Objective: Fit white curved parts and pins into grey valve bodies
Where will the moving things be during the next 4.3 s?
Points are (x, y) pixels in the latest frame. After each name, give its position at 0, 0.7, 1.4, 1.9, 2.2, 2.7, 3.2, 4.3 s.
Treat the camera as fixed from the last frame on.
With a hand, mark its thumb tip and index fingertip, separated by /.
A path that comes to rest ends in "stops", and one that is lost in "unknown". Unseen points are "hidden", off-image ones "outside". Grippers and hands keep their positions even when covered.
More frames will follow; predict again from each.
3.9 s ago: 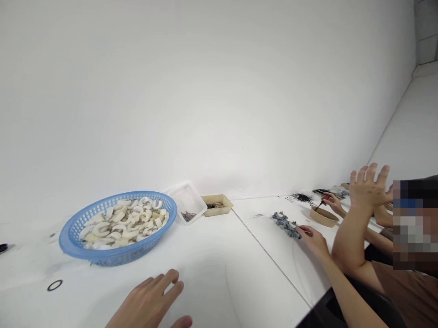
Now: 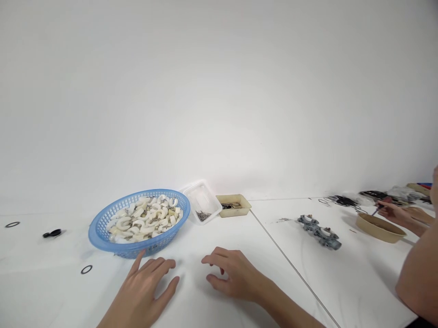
right hand: (211, 279)/(202, 267) (212, 277)/(203, 269) (211, 277)/(203, 270) (211, 276)/(204, 272) (210, 275)/(204, 273) (212, 274)/(206, 272) (212, 276)/(206, 274) (213, 276)/(206, 276)

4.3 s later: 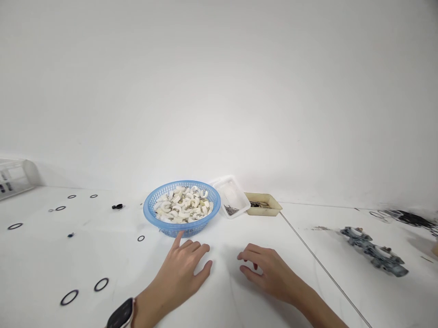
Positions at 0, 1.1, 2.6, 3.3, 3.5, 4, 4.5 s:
left hand: (206, 259)/(208, 256) (193, 252)/(208, 251) (198, 250)/(210, 247) (191, 253)/(208, 248) stops

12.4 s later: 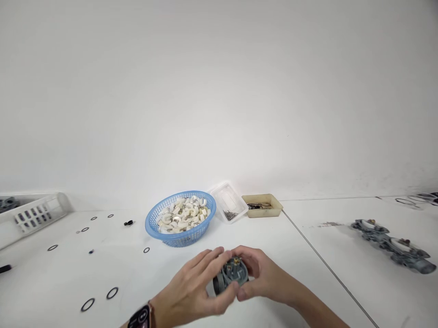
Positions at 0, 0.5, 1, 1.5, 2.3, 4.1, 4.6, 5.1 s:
grey valve body: (231, 274) (222, 276) (226, 280) (227, 280) (221, 283) stops
white curved plastic part: hidden hidden hidden hidden (224, 267) (218, 277) stops
left hand: (226, 284)/(235, 276) (219, 297)/(226, 258) (225, 305)/(224, 258) (226, 301)/(224, 268) (221, 310)/(218, 268) (221, 311)/(223, 257) (225, 315)/(227, 262) (222, 304)/(223, 268)
right hand: (237, 302)/(226, 263) (224, 299)/(221, 262) (226, 245)/(227, 234) (182, 218)/(185, 213) (223, 264)/(225, 273) unknown

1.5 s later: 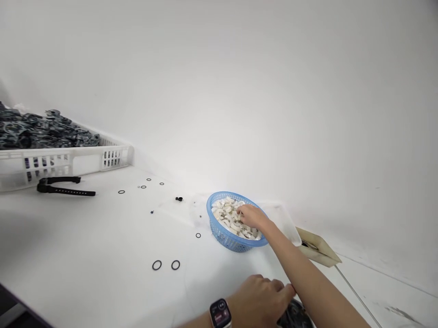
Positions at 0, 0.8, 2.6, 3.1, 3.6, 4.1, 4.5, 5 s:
white curved plastic part: hidden (303, 301) (294, 308) (293, 312) (290, 309) (292, 306) stops
left hand: outside/(291, 299) outside/(287, 296) outside/(293, 287) outside/(300, 296) outside/(293, 299) (295, 320)/(297, 303) (299, 319)/(299, 305) (299, 317)/(296, 306)
right hand: (235, 217)/(237, 214) (305, 298)/(303, 309) unknown

